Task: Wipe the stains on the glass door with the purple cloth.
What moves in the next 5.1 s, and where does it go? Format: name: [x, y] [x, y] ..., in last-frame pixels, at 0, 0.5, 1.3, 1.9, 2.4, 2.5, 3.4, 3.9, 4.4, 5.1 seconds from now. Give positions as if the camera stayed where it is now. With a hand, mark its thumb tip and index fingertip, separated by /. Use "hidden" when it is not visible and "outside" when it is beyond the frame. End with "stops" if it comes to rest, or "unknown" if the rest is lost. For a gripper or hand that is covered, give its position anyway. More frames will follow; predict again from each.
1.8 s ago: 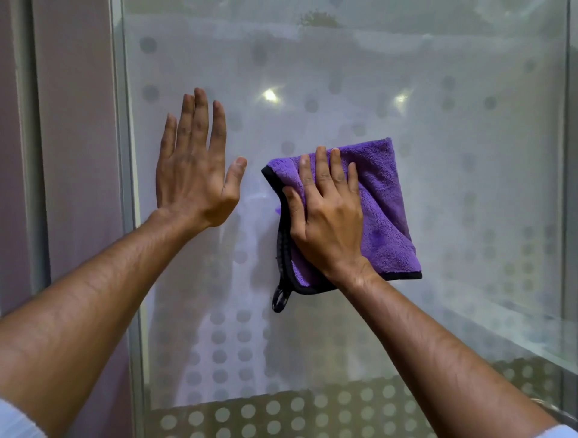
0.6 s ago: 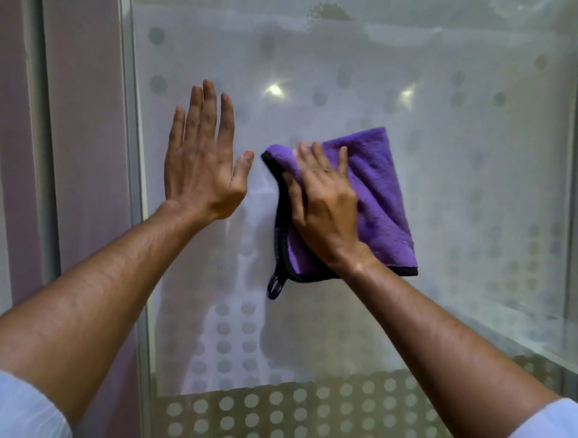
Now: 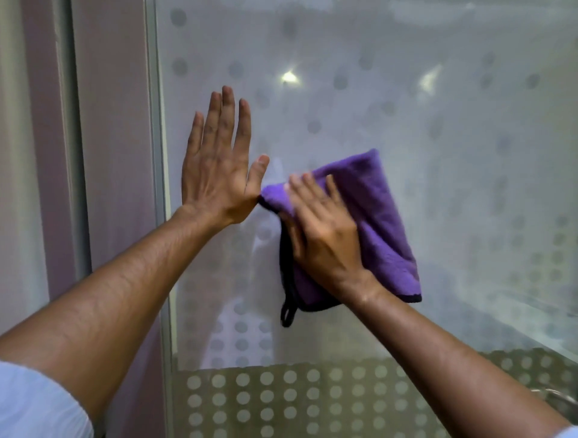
purple cloth with black trim: [346, 233] [343, 276] [414, 306] [443, 179] [333, 138] [345, 148] [364, 259] [369, 262] [371, 269] [373, 269]
left hand: [262, 157]/[239, 97] [259, 170]/[238, 113] [262, 175]/[243, 117] [263, 176]/[242, 117] [262, 175]/[242, 117] [262, 175]/[242, 117] [262, 182]/[242, 124] [312, 200]/[294, 169] [340, 209]/[325, 185] [350, 223]/[325, 201]
right hand: [294, 219]/[295, 194] [297, 261]/[288, 234] [373, 290]/[366, 261] [425, 129]/[445, 104] [295, 116]/[289, 85] [316, 122]/[311, 90] [332, 234]/[325, 202] [329, 243]/[335, 202] [399, 214]/[383, 185] [406, 208]/[427, 207]

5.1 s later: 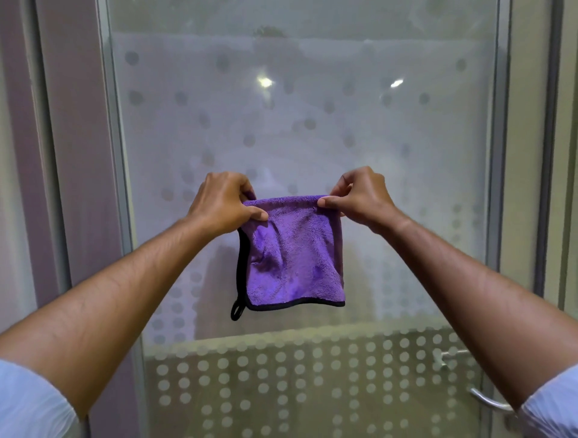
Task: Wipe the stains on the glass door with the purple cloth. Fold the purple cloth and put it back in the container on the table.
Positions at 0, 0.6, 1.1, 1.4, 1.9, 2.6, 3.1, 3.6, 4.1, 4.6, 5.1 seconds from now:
purple cloth with black trim: [293, 252] [317, 299] [339, 334] [382, 357] outside outside hidden hidden hidden hidden hidden
left hand: [272, 217]/[254, 200] [289, 258]/[276, 243] [310, 284]/[306, 269] [342, 302]/[341, 286] [506, 350]/[493, 334] outside outside outside outside outside outside
right hand: [318, 203]/[333, 202] [362, 250]/[363, 241] [403, 294]/[401, 286] [452, 315]/[451, 306] outside unknown

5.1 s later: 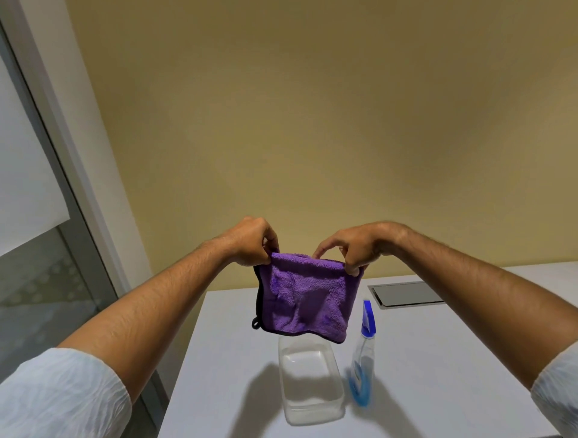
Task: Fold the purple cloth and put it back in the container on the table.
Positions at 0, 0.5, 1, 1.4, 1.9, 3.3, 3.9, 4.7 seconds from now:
purple cloth with black trim: [307, 296] [311, 272] [308, 258] [309, 250] [311, 254] [287, 249] [293, 271] [282, 299]
left hand: [267, 257]/[278, 254] [280, 231]/[292, 232] [292, 213]/[304, 206] [294, 211]/[298, 197] [295, 214]/[298, 192] [248, 251]/[247, 220] [261, 262]/[265, 243] [254, 285]/[250, 280]
right hand: [353, 267]/[315, 259] [335, 227]/[318, 239] [313, 212]/[315, 201] [312, 206]/[307, 210] [312, 223]/[302, 212] [315, 256]/[314, 247] [317, 264]/[316, 255] [309, 285]/[311, 280]

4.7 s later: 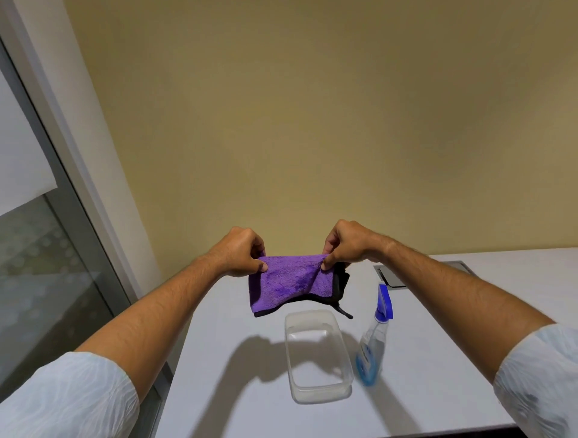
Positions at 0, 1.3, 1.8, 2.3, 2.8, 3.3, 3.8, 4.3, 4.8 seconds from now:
purple cloth with black trim: [296, 283] [312, 315] [309, 323] [308, 331] stops
clear spray bottle with blue nozzle: [374, 340] [374, 340] [374, 340] [374, 340] [374, 340] [374, 340] [374, 340] [381, 330] [361, 296]
left hand: [266, 267]/[261, 261] [299, 310]/[296, 308] [292, 319]/[292, 318] [307, 326]/[295, 297] [314, 343]/[301, 307] [341, 353]/[335, 314] [369, 345]/[367, 316] [373, 330]/[374, 319] [359, 304]/[353, 291]
right hand: [326, 269]/[328, 263] [325, 305]/[331, 309] [330, 321]/[330, 322] [311, 323]/[327, 300] [310, 342]/[333, 313] [344, 367]/[367, 340] [372, 345]/[391, 335] [375, 334]/[387, 325] [360, 306]/[367, 290]

